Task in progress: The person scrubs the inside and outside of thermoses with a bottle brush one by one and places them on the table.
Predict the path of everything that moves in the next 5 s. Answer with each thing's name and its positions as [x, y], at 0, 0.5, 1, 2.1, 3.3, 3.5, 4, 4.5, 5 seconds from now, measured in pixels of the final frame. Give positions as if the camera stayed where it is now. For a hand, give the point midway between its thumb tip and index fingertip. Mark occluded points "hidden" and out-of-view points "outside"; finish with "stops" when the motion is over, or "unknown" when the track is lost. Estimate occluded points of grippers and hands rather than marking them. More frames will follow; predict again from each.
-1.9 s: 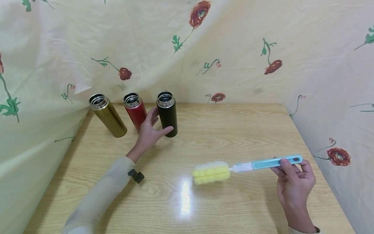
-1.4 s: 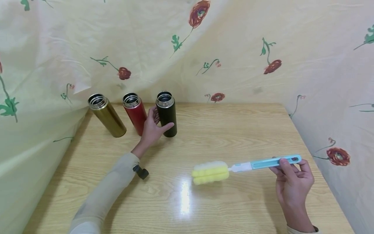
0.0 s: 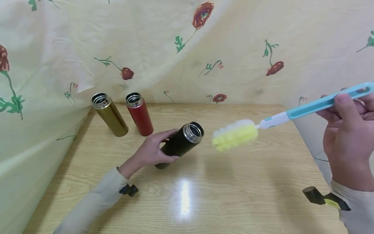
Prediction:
black thermos: [179, 145] [182, 149] [183, 151] [184, 160] [186, 168] [185, 168] [185, 168] [188, 165] [187, 166]
bottle brush with yellow sponge and blue handle: [284, 118] [272, 105] [266, 107] [247, 113] [233, 122] [230, 124] [223, 130] [207, 143] [203, 146]
left hand: [185, 145] [190, 149] [191, 150] [192, 156] [195, 162] stops
right hand: [346, 93] [337, 74] [321, 80] [296, 83] [271, 89] [266, 92] [257, 99] [235, 117] [230, 124]

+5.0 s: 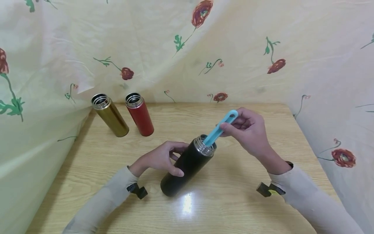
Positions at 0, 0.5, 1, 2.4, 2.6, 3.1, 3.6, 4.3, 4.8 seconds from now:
black thermos: [188, 166] [186, 168] [182, 169] [179, 172] [181, 171] [183, 165] [182, 165] [179, 167] [179, 168]
bottle brush with yellow sponge and blue handle: [203, 146] [210, 141] [216, 135] [221, 131] [216, 135] [201, 144] [200, 144] [207, 138] [211, 134]
left hand: [195, 160] [193, 163] [190, 163] [189, 165] [189, 164] [192, 158] [191, 159] [188, 160] [188, 162]
right hand: [231, 124] [243, 112] [252, 105] [259, 102] [252, 107] [229, 120] [228, 121] [241, 110] [248, 105]

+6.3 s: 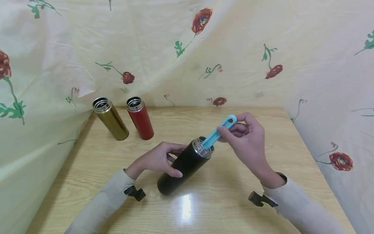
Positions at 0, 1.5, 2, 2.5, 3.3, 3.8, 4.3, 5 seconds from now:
black thermos: [185, 166] [185, 166] [185, 169] [184, 170] [181, 169] [180, 169] [177, 169] [182, 164]
bottle brush with yellow sponge and blue handle: [202, 148] [204, 148] [201, 150] [202, 154] [211, 144] [215, 141] [215, 139] [203, 148]
left hand: [193, 160] [193, 160] [193, 162] [192, 165] [189, 164] [188, 164] [185, 163] [189, 159]
right hand: [230, 126] [238, 125] [230, 130] [232, 133] [249, 119] [255, 115] [256, 114] [237, 126]

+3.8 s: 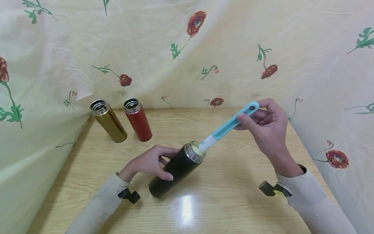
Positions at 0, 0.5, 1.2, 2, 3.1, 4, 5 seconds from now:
bottle brush with yellow sponge and blue handle: [210, 140] [210, 138] [199, 148] [198, 148] [204, 145] [197, 153] [198, 151]
right hand: [249, 114] [250, 113] [232, 125] [231, 124] [239, 123] [225, 134] [229, 129]

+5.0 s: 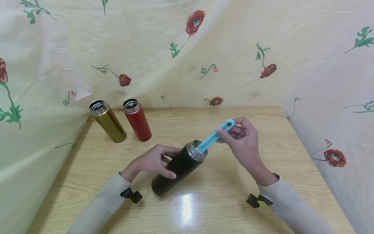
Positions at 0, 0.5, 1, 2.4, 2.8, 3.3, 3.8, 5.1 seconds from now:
bottle brush with yellow sponge and blue handle: [198, 151] [205, 145] [211, 141] [201, 147] [196, 150] [198, 148] [205, 144] [212, 137]
right hand: [229, 128] [241, 120] [248, 115] [235, 124] [226, 130] [230, 127] [240, 120] [250, 111]

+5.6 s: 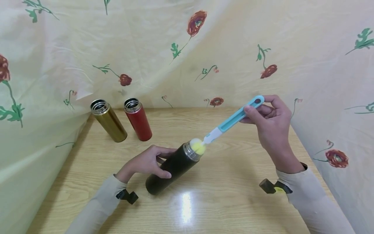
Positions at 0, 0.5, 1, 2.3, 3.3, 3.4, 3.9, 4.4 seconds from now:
black thermos: [174, 168] [171, 167] [172, 167] [169, 167] [177, 154] [178, 153] [181, 152] [181, 154]
bottle brush with yellow sponge and blue handle: [216, 133] [219, 130] [224, 127] [252, 109] [251, 103] [248, 104] [230, 109] [227, 112]
left hand: [182, 162] [180, 162] [181, 162] [177, 162] [181, 144] [181, 143] [183, 139] [182, 140]
right hand: [256, 106] [260, 103] [266, 100] [302, 83] [303, 90] [298, 92] [275, 101] [267, 106]

